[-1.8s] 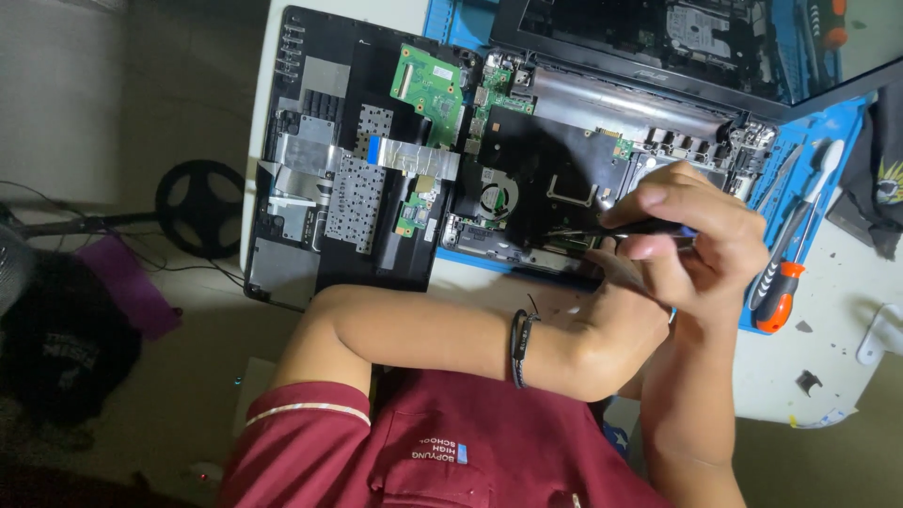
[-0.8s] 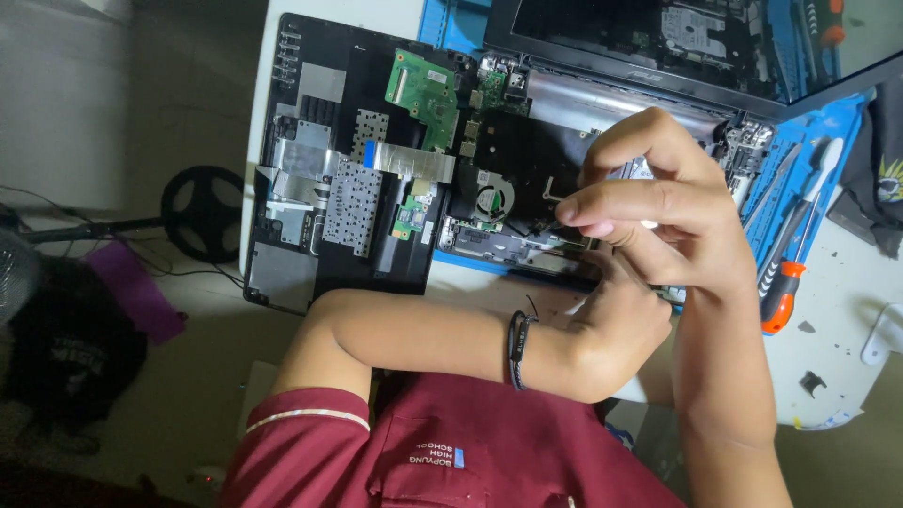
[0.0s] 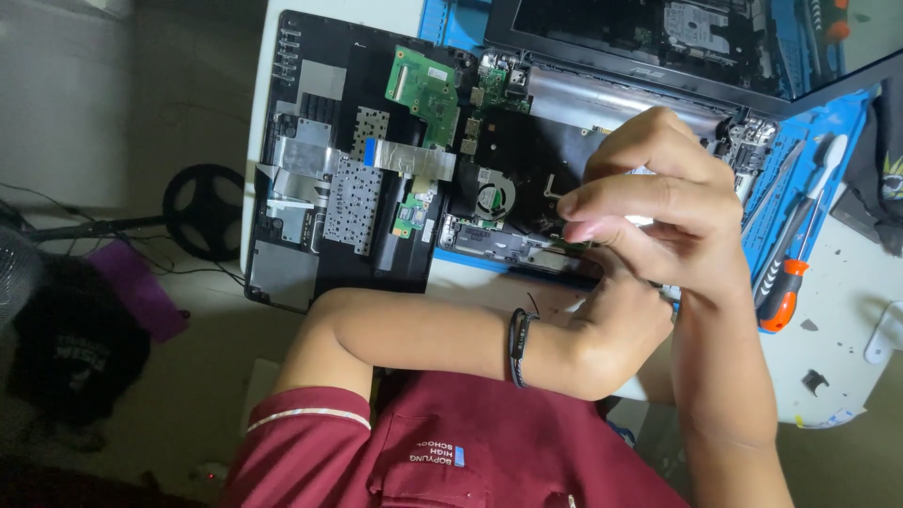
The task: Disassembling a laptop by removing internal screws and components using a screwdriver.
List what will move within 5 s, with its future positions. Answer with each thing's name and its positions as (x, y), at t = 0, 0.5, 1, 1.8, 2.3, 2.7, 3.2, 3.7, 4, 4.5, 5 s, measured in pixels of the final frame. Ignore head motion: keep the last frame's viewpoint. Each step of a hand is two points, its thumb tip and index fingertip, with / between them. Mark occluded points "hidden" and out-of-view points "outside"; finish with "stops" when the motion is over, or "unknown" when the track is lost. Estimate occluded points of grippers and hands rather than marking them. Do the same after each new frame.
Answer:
black precision screwdriver with blue cap: (564, 226) hidden hidden (591, 225) (606, 197) (614, 203) (622, 196) (606, 209) (618, 206) (729, 174) (801, 165)
left hand: (613, 306)/(623, 311) (614, 303)/(624, 288) (624, 287)/(638, 267) (617, 326)/(627, 320) (622, 272)/(637, 300) (617, 276)/(628, 296) (647, 247)/(656, 232) (660, 247)/(666, 251) (668, 260)/(684, 255) (608, 231)/(577, 216) (574, 193)/(575, 201)
right hand: (572, 225)/(568, 210) (630, 236)/(563, 240) (609, 223)/(599, 220) (615, 241)/(598, 229) (631, 191)/(606, 168) (641, 203)/(613, 181) (633, 193)/(636, 173) (644, 215)/(624, 204) (656, 201)/(645, 197) (766, 162)/(811, 145) (891, 162)/(870, 128)

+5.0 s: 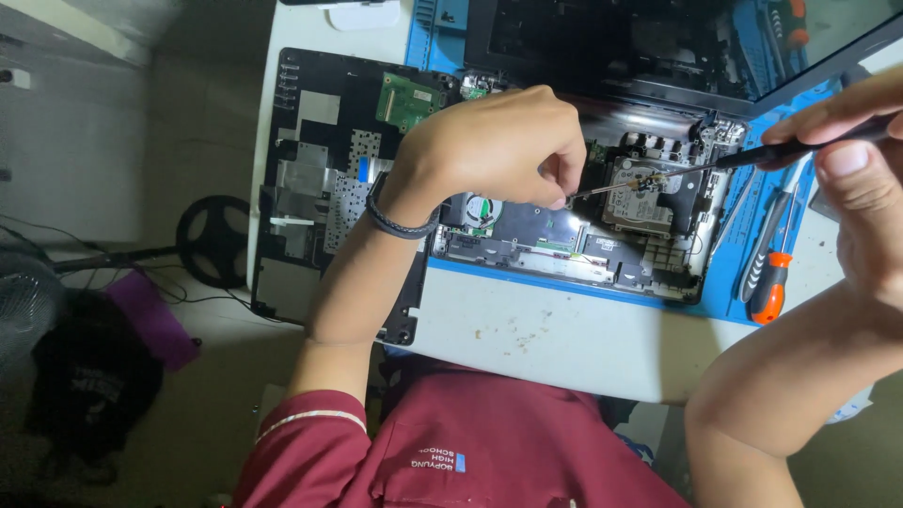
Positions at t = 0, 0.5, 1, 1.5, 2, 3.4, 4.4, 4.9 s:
black precision screwdriver with blue cap: (755, 155) (768, 151) (767, 146) (751, 140) (593, 110) (518, 81) (487, 99) (492, 122)
left hand: (553, 194)/(555, 202) (564, 182)/(557, 200) (640, 169)/(615, 174) (626, 196)/(613, 177) (548, 127)/(536, 115) (589, 253)/(607, 269) (609, 234)/(616, 227) (612, 269)/(612, 269)
right hand: (832, 146)/(813, 118) (851, 141)/(890, 125) (808, 131)/(886, 109) (786, 129)/(852, 91) (611, 115)/(656, 103) (534, 63)/(560, 34) (493, 92)/(500, 80) (522, 122)/(508, 111)

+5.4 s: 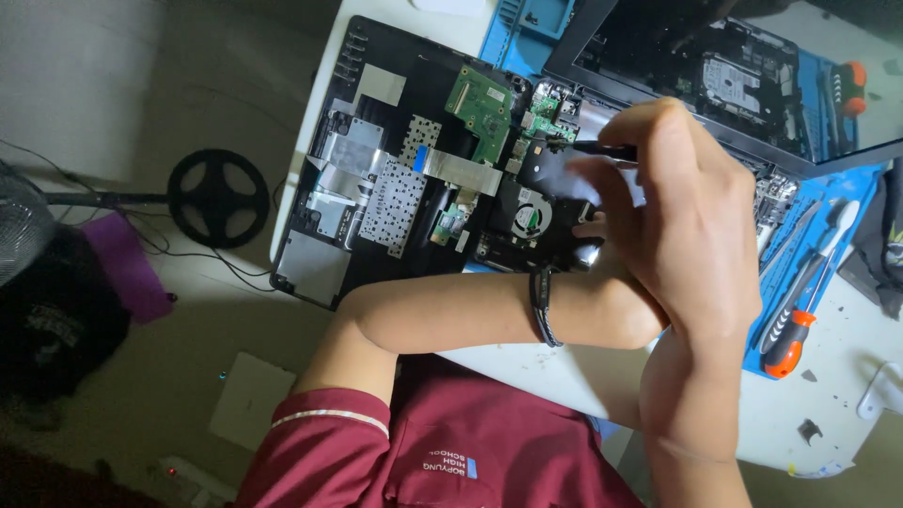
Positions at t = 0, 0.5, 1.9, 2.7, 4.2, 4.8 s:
black precision screwdriver with blue cap: (598, 148) (602, 142) (605, 150) (736, 150) (651, 148) (614, 137)
left hand: (659, 284)/(651, 271) (664, 281)/(645, 303) (649, 284)/(649, 272) (644, 272)/(651, 249) (633, 296)/(638, 281) (642, 286)/(646, 278)
right hand: (576, 150)/(618, 145) (584, 150)/(633, 140) (636, 181)/(630, 159) (779, 133)/(822, 143) (682, 140)/(708, 145) (632, 132)/(664, 128)

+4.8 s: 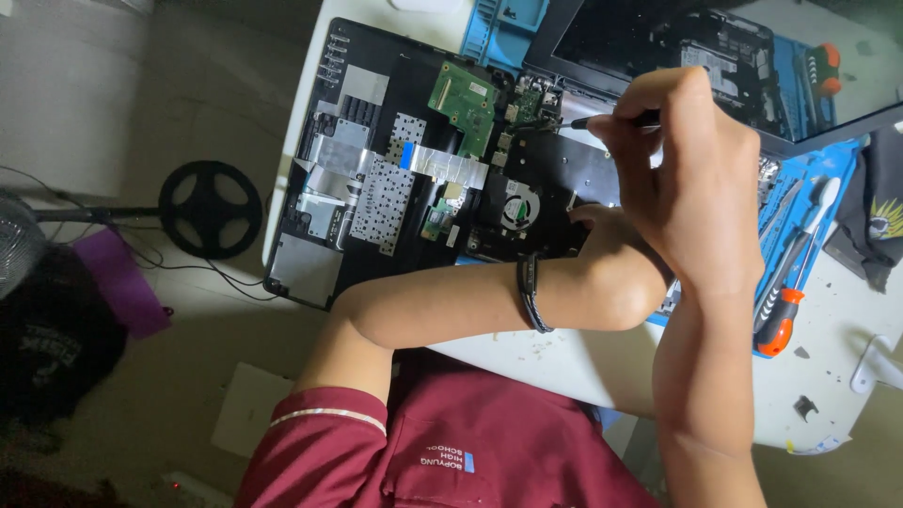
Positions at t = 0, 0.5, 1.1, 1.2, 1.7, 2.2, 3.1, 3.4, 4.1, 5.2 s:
black precision screwdriver with blue cap: (590, 123) (591, 126) (657, 128) (698, 133) (805, 199) (825, 217) (789, 215) (791, 211) (659, 150) (596, 158)
left hand: (631, 272)/(634, 265) (629, 274)/(634, 261) (629, 271)/(629, 261) (638, 268)/(645, 252) (623, 186)/(637, 164) (617, 186)/(613, 190) (663, 214)/(652, 193) (649, 191)/(620, 171) (627, 287)/(636, 262) (622, 289)/(647, 268)
right hand: (607, 117)/(636, 111) (592, 166)/(623, 129) (689, 113)/(732, 127) (743, 118)/(795, 131) (891, 185)/outside outside (865, 192)/(888, 201) (874, 196)/(901, 199) (690, 149)/(729, 136) (619, 148)/(651, 139)

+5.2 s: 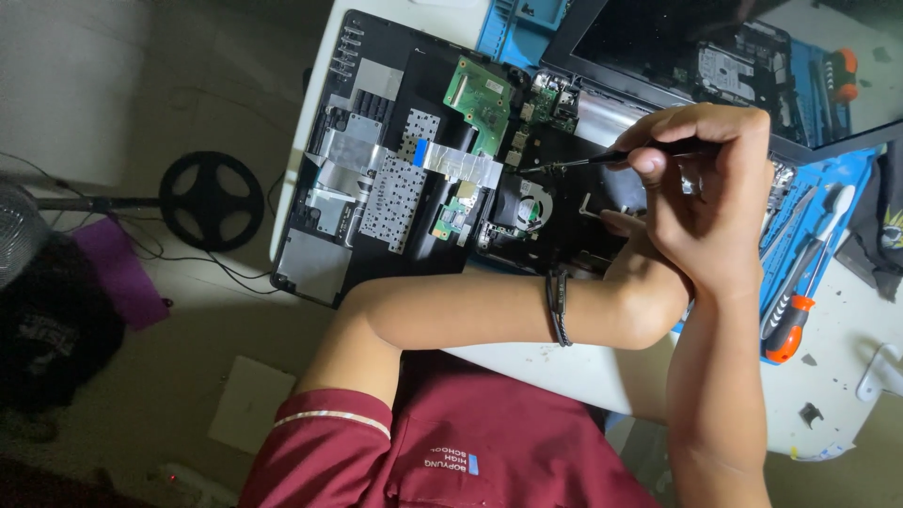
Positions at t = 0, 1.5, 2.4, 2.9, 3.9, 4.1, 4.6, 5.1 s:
black precision screwdriver with blue cap: (621, 157) (638, 178) (651, 178) (653, 177) (671, 181) (668, 186) (677, 180) (678, 177)
left hand: (632, 290)/(657, 269) (642, 275)/(662, 256) (640, 282)/(664, 261) (654, 280)/(659, 258) (658, 270)/(668, 243) (656, 273)/(653, 251) (649, 274)/(646, 258) (650, 273)/(655, 259)
right hand: (645, 147)/(679, 139) (663, 158)/(693, 141) (642, 189)/(666, 132) (676, 152)/(701, 142) (693, 181)/(714, 165) (708, 190)/(700, 174) (678, 185)/(731, 148) (717, 181)/(717, 158)

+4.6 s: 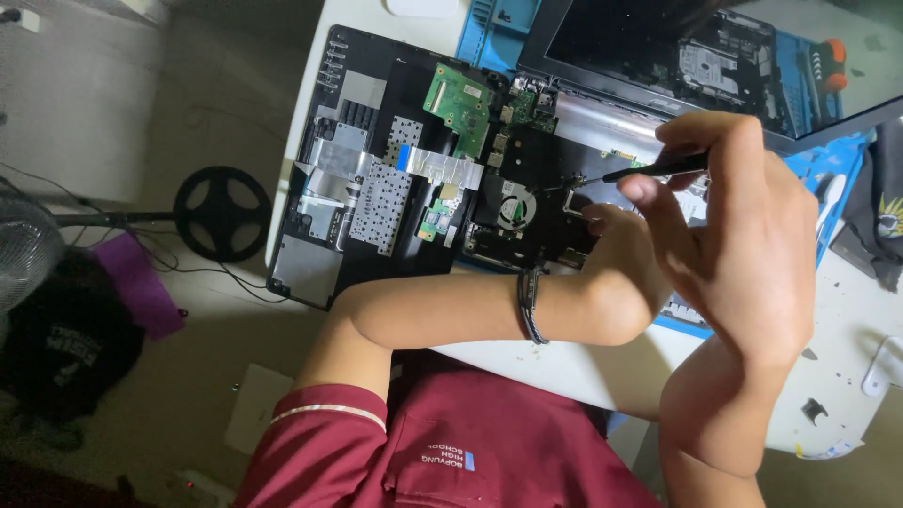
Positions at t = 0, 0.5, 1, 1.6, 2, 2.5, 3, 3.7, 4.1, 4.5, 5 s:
black precision screwdriver with blue cap: (628, 174) (634, 171) (638, 172) (640, 184) (654, 179) (799, 195) (848, 224) (816, 213) (797, 214) (782, 211) (714, 199)
left hand: (632, 271)/(630, 255) (632, 269)/(638, 256) (623, 283)/(641, 262) (630, 287)/(640, 267) (624, 282)/(644, 259) (693, 248)/(706, 235) (630, 185)/(622, 201) (709, 196)/(713, 193) (688, 190)/(695, 195) (674, 187)/(700, 169) (598, 131)/(608, 128)
right hand: (627, 178)/(679, 141) (672, 174)/(667, 151) (633, 194)/(680, 150) (664, 186)/(678, 168) (686, 171)/(707, 160) (883, 177)/outside outside (901, 205)/outside (889, 213)/outside (872, 216)/outside (775, 206)/(801, 191)

